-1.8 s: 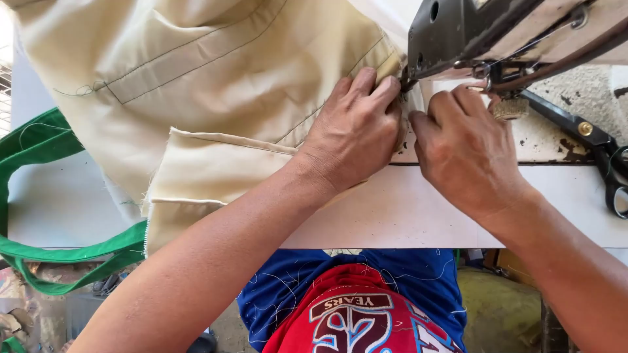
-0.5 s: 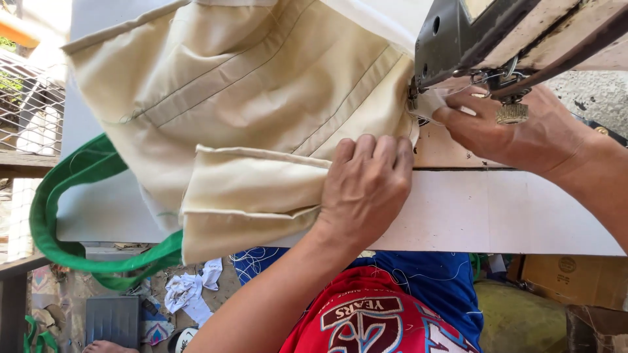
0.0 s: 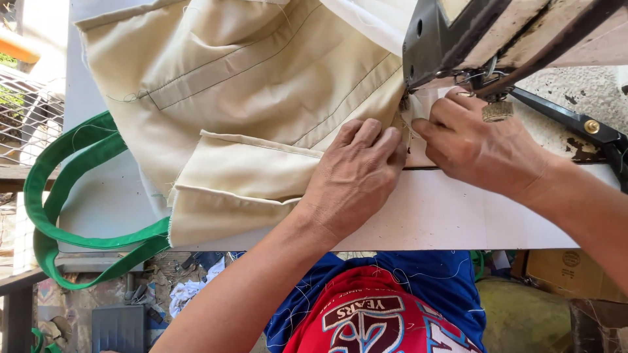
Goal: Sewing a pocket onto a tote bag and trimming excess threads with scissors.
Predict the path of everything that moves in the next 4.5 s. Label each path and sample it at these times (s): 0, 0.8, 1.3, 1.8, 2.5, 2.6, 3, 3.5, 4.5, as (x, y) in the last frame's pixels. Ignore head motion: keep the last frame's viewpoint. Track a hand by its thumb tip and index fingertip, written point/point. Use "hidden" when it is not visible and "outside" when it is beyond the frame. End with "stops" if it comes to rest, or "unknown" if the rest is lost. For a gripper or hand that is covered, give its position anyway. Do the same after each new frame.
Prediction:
cream tote bag with green handles and white pocket: (250, 108) (252, 106) (251, 106) (245, 105) (258, 107) (257, 107) (260, 114) (252, 119) (266, 117)
left hand: (387, 157)/(397, 146) (400, 158)/(409, 153) (400, 148)/(410, 144) (370, 173)/(340, 133) (379, 174)/(396, 186) (391, 168)/(398, 183) (389, 183)/(405, 182) (398, 186)/(408, 182) (394, 185)/(398, 182)
right hand: (431, 132)/(417, 123) (423, 144)/(419, 129) (424, 136)/(413, 117) (451, 100)/(467, 38) (446, 150)/(450, 147) (438, 164)/(440, 150) (447, 154)/(427, 132) (429, 156)/(447, 151) (427, 157)/(431, 155)

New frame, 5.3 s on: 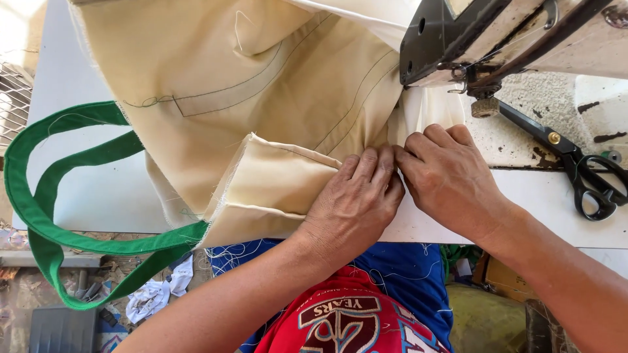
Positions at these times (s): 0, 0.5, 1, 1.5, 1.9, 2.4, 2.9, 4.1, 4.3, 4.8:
cream tote bag with green handles and white pocket: (260, 113) (268, 83) (284, 58) (290, 110) (291, 97) (297, 107) (308, 108) (312, 114) (313, 114) (288, 100)
left hand: (385, 184)/(393, 165) (385, 159)/(392, 146) (330, 162)/(291, 107) (379, 214)/(409, 189) (389, 207)/(390, 203) (375, 208)/(385, 206) (380, 218)/(395, 195) (391, 215)/(395, 202) (400, 215)/(400, 230) (333, 141)/(357, 124)
right hand: (411, 157)/(409, 165) (399, 137)/(405, 145) (460, 116)/(441, 109) (446, 132)/(430, 135) (414, 161)/(406, 155) (426, 171)/(422, 160) (401, 189)/(396, 179) (401, 198)/(396, 189) (405, 192)/(404, 192) (447, 133)/(430, 134)

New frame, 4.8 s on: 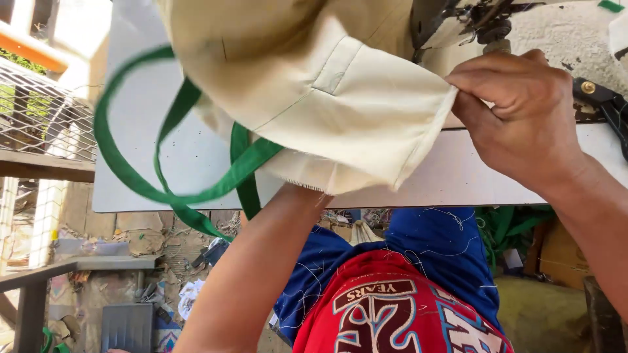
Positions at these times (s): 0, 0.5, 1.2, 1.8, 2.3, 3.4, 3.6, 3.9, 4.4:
cream tote bag with green handles and white pocket: (304, 78) (344, 104) (332, 89) (330, 89) (330, 92) (327, 78) (325, 72) (324, 66) (325, 65)
right hand: (456, 90)/(439, 92) (428, 166)/(421, 157) (442, 154)/(430, 145) (431, 138)/(422, 132) (436, 140)/(428, 128) (436, 124)/(422, 120) (436, 112)/(420, 107) (438, 95)/(423, 93) (429, 102)/(419, 98)

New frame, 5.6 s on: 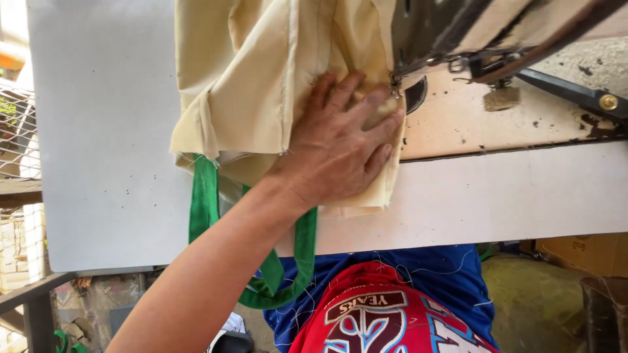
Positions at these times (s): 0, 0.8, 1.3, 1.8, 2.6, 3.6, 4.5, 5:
cream tote bag with green handles and white pocket: (285, 74) (291, 68) (281, 63) (154, 74) (148, 108) (182, 112) (210, 194) (179, 203)
left hand: (394, 148)/(401, 114) (393, 150)/(405, 125) (388, 149)/(399, 118) (300, 111)/(267, 75) (258, 135)/(259, 138) (281, 141)/(275, 129) outside outside

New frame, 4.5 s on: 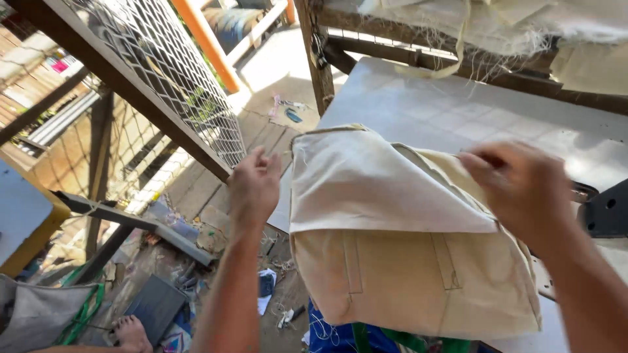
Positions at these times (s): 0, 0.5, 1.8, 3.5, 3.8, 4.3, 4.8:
cream tote bag with green handles and white pocket: (407, 230) (387, 224) (402, 223) (365, 235) (365, 248) (368, 256) (355, 260)
left hand: (281, 156)/(270, 154) (288, 143)/(272, 144) (352, 169)/(334, 141) (398, 225)/(374, 179) (379, 224)/(350, 175) (375, 215)/(334, 174) (381, 233)/(354, 185)
right hand: (459, 170)/(468, 162) (503, 142)/(506, 138) (456, 257)/(476, 212) (407, 66)/(430, 34) (412, 146)/(423, 120) (372, 158)/(362, 135) (344, 164)/(344, 139)

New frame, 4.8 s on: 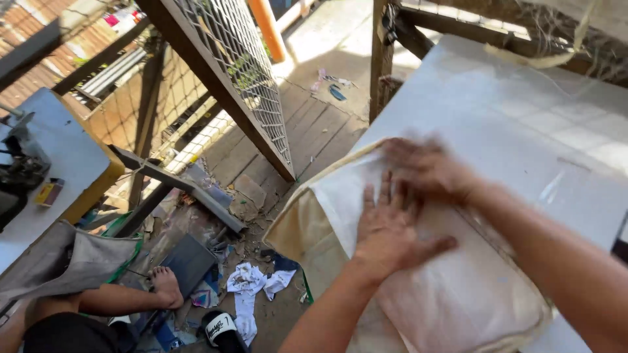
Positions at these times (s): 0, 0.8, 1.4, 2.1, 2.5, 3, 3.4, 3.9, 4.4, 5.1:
cream tote bag with green handles and white pocket: (407, 265) (403, 258) (400, 250) (398, 252) (407, 259) (410, 260) (405, 262) (403, 258) (431, 259) (420, 254)
left hand: (448, 243)/(417, 184) (439, 218)/(390, 162) (449, 220)/(420, 158) (469, 247)/(424, 167) (474, 255)/(434, 174) (466, 249)/(452, 205) (467, 260)/(436, 191) (459, 255)/(463, 213) (522, 269)/(521, 212) (508, 293)/(498, 269)
right hand: (404, 158)/(406, 129) (467, 95)/(471, 110) (474, 211)/(479, 208) (506, 165)/(501, 187) (474, 197)/(476, 197) (496, 167)/(515, 196) (451, 210)/(454, 189) (466, 185)/(463, 192) (358, 200)/(351, 178) (389, 130)/(386, 134)

